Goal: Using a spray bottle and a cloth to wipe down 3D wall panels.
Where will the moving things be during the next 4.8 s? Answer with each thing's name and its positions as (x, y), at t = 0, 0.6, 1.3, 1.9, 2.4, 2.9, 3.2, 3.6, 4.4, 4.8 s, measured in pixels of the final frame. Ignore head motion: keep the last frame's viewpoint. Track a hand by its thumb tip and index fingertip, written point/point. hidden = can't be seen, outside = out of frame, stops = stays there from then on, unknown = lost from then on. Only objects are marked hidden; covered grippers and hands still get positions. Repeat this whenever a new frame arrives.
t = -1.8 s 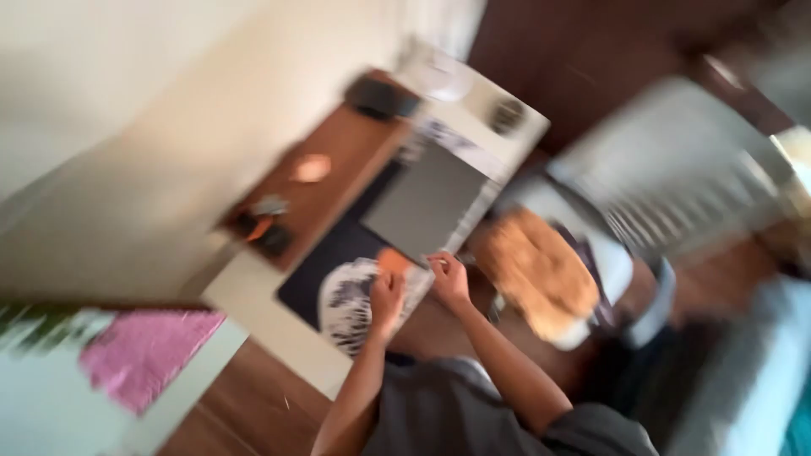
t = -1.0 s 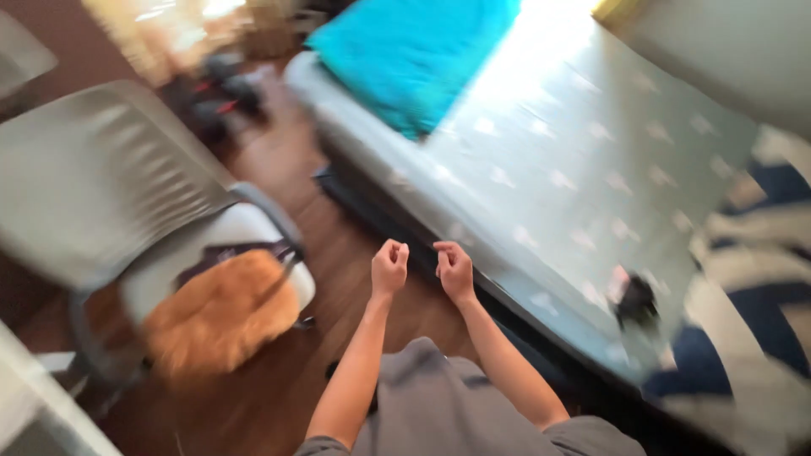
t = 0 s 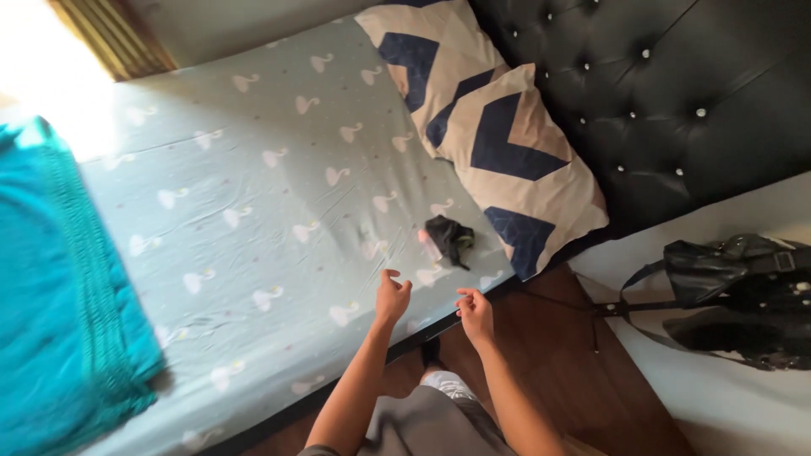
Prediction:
small clear spray bottle with pink top: (428, 244) (411, 260) (422, 243) (583, 254) (791, 427) outside outside hidden hidden outside
black cloth: (449, 237) (430, 246) (456, 263) (636, 268) outside outside outside hidden outside outside
left hand: (408, 281)/(396, 273) (416, 268)/(399, 261) (428, 253)/(417, 249) (581, 239)/(586, 223) (794, 396)/outside outside outside outside outside outside
right hand: (460, 296)/(456, 288) (434, 266)/(439, 235) (470, 265)/(470, 259) (656, 284)/(666, 280) outside outside outside outside outside outside

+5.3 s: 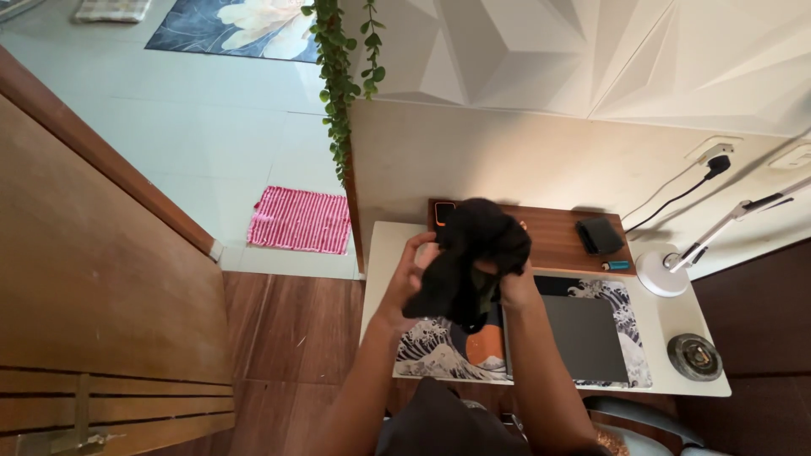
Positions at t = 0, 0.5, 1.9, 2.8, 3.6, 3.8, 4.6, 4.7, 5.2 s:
small clear spray bottle with pink top: (426, 258) hidden (449, 258) hidden (491, 92) (483, 37) (434, 7) stops
black cloth: (469, 260) (433, 280) (501, 245) (548, 222) outside outside outside outside (535, 45)
left hand: (423, 277)/(434, 241) (396, 267)/(413, 223) (447, 241)/(460, 225) (543, 216)/(538, 203) (510, 81)/(499, 62) (501, 23)/(490, 3) outside stops
right hand: (492, 251)/(493, 232) (516, 267)/(505, 248) (543, 235)/(509, 216) (585, 209)/(552, 196) (591, 21)/outside outside outside outside (519, 73)/(514, 41)

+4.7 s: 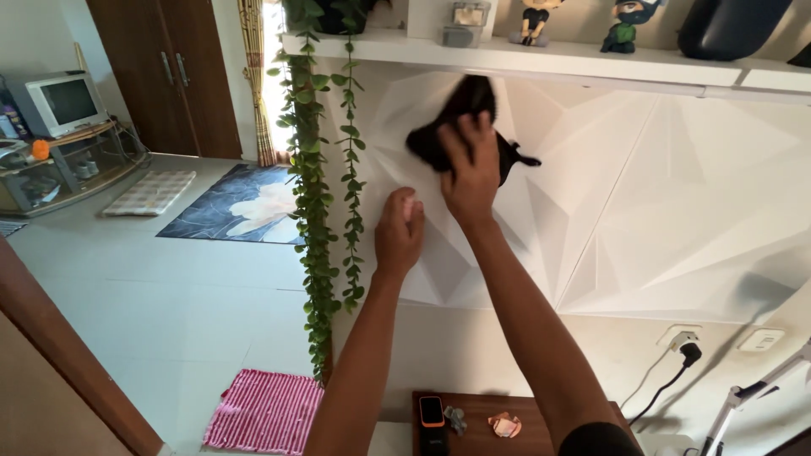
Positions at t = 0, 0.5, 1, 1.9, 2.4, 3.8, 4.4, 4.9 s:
small clear spray bottle with pink top: (409, 212) (405, 212) (406, 219) (380, 274) (374, 277) (346, 268) (361, 270) (381, 266)
black cloth: (464, 132) (501, 232) (436, 165) (440, 243) (424, 272) (392, 185) (377, 198) (384, 119)
left hand: (417, 203)/(410, 190) (415, 205)/(410, 192) (417, 212)/(412, 202) (388, 266)/(385, 259) (381, 272)/(379, 264) (351, 263)/(346, 253) (373, 259)/(369, 252) (390, 257)/(384, 251)
right hand: (461, 160)/(458, 126) (490, 254)/(481, 231) (425, 187)/(411, 166) (433, 256)/(414, 236) (423, 282)/(404, 267) (384, 213)/(366, 204) (376, 221)/(355, 213) (373, 130)/(348, 107)

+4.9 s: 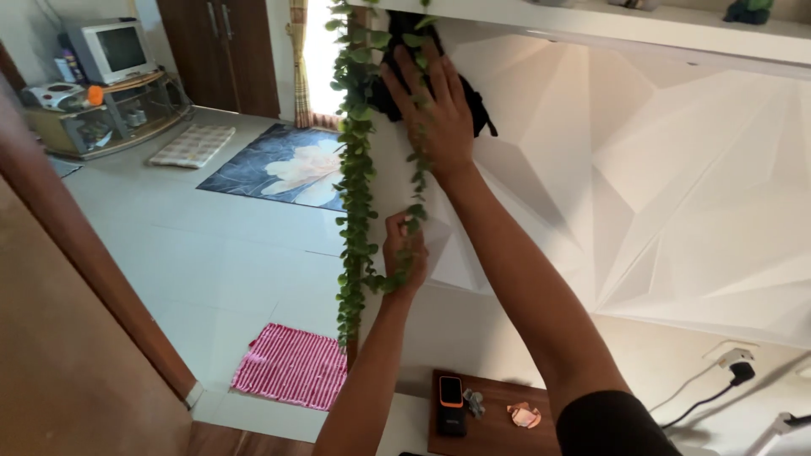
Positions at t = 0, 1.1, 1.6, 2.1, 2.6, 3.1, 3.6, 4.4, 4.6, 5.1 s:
small clear spray bottle with pink top: (409, 233) (420, 220) (409, 246) (412, 250) (415, 268) (390, 281) (409, 284) (434, 275) (426, 280) (428, 314)
black cloth: (424, 79) (527, 171) (502, 217) (462, 195) (511, 249) (425, 246) (444, 243) (538, 261) (503, 275) (500, 321)
left hand: (419, 225)/(413, 218) (429, 211)/(427, 208) (418, 237)/(416, 235) (422, 241)/(422, 239) (424, 259)/(423, 257) (398, 271)/(403, 269) (418, 279)/(418, 274) (444, 266)/(443, 265) (436, 271)/(435, 269) (439, 311)/(433, 292)
right hand: (412, 90)/(389, 63) (517, 192)/(523, 155) (484, 229)/(503, 195) (451, 208)/(432, 195) (495, 258)/(499, 238) (400, 256)/(397, 241) (431, 262)/(423, 253) (517, 278)/(534, 248) (485, 270)/(521, 268) (518, 316)/(499, 302)

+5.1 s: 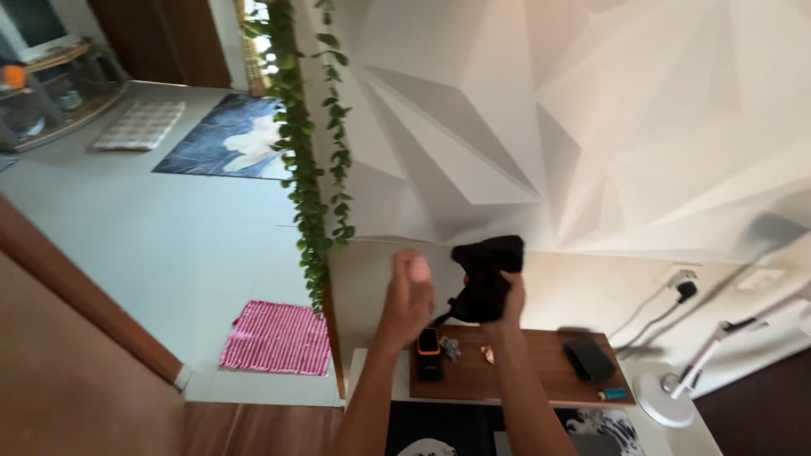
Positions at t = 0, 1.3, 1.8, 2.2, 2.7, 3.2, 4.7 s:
small clear spray bottle with pink top: (417, 277) (636, 324) (556, 269) (514, 231) (507, 180) (462, 145) (461, 128)
black cloth: (485, 277) (650, 323) (676, 128) (587, 151) (591, 114) (510, 122) (587, 66)
left hand: (427, 273)/(420, 255) (652, 323)/(647, 303) (572, 256)/(558, 238) (528, 220)/(515, 204) (519, 174)/(512, 156) (473, 137)/(462, 115) (473, 121)/(459, 100)
right hand: (503, 270)/(483, 260) (679, 317)/(652, 303) (657, 152)/(695, 104) (564, 171)/(559, 147) (565, 137)/(558, 111) (487, 133)/(493, 106) (563, 87)/(578, 43)

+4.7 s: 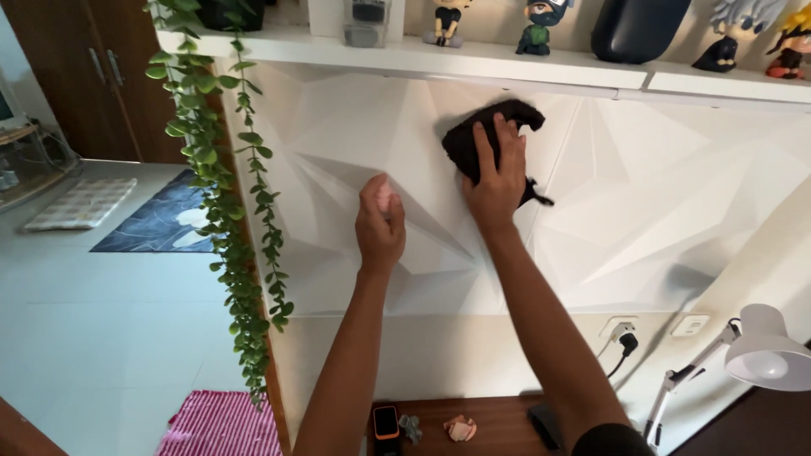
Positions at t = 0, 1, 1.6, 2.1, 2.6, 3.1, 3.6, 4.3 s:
small clear spray bottle with pink top: (384, 201) (400, 222) (405, 233) (400, 245) (400, 250) (396, 254) (400, 250) (491, 233)
black cloth: (492, 143) (527, 170) (491, 247) (482, 274) (488, 279) (459, 301) (470, 305) (557, 177)
left hand: (395, 194)/(380, 175) (410, 216)/(397, 198) (416, 225)/(405, 208) (412, 238)/(402, 221) (411, 243)/(401, 226) (408, 245)/(401, 230) (411, 244)/(398, 229) (501, 227)/(493, 209)
right hand: (475, 161)/(480, 125) (505, 195)/(513, 157) (472, 265)/(472, 240) (468, 296)/(469, 269) (472, 300)/(473, 269) (438, 318)/(451, 288) (476, 329)/(460, 312) (542, 199)/(547, 166)

